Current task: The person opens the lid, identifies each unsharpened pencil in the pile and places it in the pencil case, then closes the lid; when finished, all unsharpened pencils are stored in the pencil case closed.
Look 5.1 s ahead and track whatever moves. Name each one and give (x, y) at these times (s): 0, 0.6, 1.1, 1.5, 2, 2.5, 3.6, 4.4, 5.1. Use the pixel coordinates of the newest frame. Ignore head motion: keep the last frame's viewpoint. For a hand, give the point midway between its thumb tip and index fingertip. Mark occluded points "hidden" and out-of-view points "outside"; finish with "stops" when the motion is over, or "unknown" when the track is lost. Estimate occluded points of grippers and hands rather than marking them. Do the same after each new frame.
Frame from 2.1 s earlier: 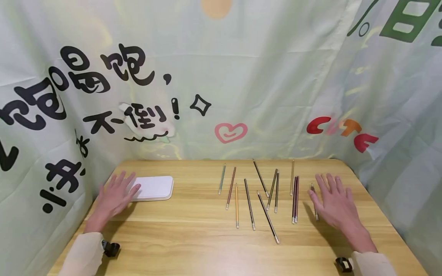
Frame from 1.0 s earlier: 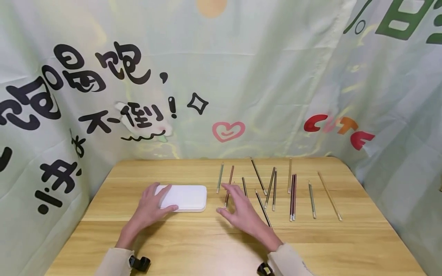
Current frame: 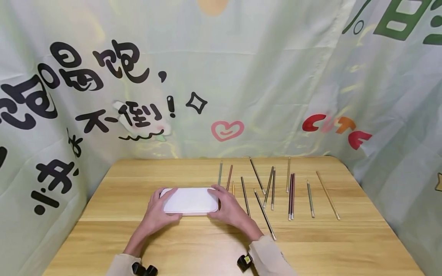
white pencil case: (191, 201) (191, 202) (187, 203) (189, 198) (190, 192) stops
left hand: (182, 202) (181, 203) (172, 201) (171, 203) (174, 204) stops
right hand: (211, 203) (212, 204) (212, 196) (218, 176) (222, 174) (222, 175) (289, 177) (334, 191) (336, 192)

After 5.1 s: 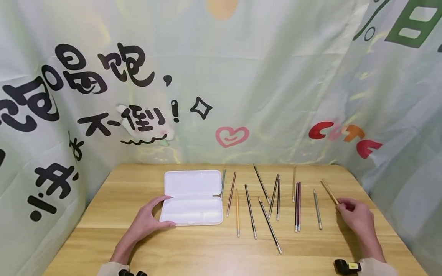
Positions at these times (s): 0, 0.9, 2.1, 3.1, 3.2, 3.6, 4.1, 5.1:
tan pencil: (336, 200) (296, 193) (216, 190) (189, 210) stops
right hand: (344, 204) (300, 194) (226, 194) (198, 204) (200, 203) (230, 194) (288, 189) (308, 204)

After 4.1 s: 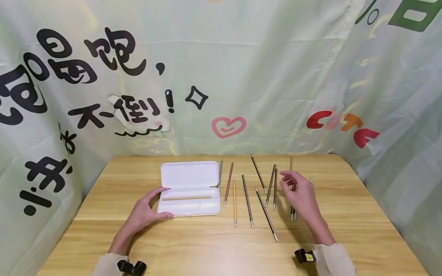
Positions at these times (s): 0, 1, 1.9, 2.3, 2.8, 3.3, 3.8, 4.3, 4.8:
dark red pencil: (296, 215) (302, 195) (279, 188) (257, 188) (216, 183) (192, 189) (187, 194) stops
right hand: (285, 179) (304, 192) (281, 187) (258, 189) (224, 186) (199, 190) (193, 194) (201, 190) (229, 187)

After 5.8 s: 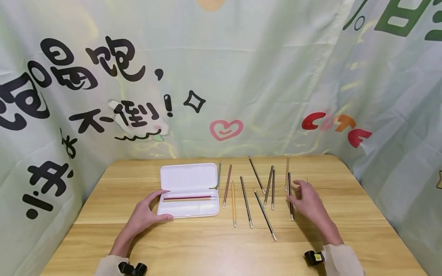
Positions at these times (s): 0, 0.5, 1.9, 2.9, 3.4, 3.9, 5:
dark striped pencil: (291, 196) (297, 195) (253, 188) (201, 189) (188, 195) stops
right hand: (295, 191) (302, 195) (262, 190) (216, 189) (201, 194) (202, 193) (264, 183)

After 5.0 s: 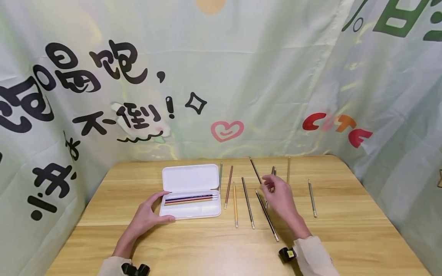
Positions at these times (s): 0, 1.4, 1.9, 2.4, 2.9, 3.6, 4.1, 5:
black striped pencil: (273, 172) (275, 189) (270, 182) (243, 189) (222, 189) (196, 200) (190, 201) (190, 203)
right hand: (266, 184) (284, 199) (281, 196) (259, 195) (240, 192) (215, 198) (206, 201) (213, 196)

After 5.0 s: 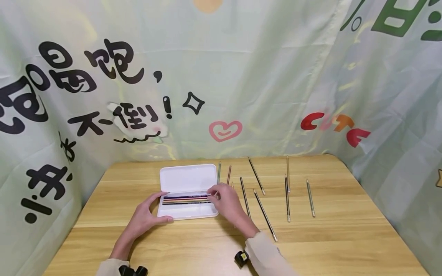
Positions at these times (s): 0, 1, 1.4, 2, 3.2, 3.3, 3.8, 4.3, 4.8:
black striped pencil: (245, 199) (246, 201) (247, 200) (243, 191) (206, 191) (203, 193) (192, 195) (188, 197) (188, 197)
right hand: (211, 196) (248, 207) (252, 205) (248, 196) (220, 192) (218, 193) (207, 194) (202, 194) (222, 189)

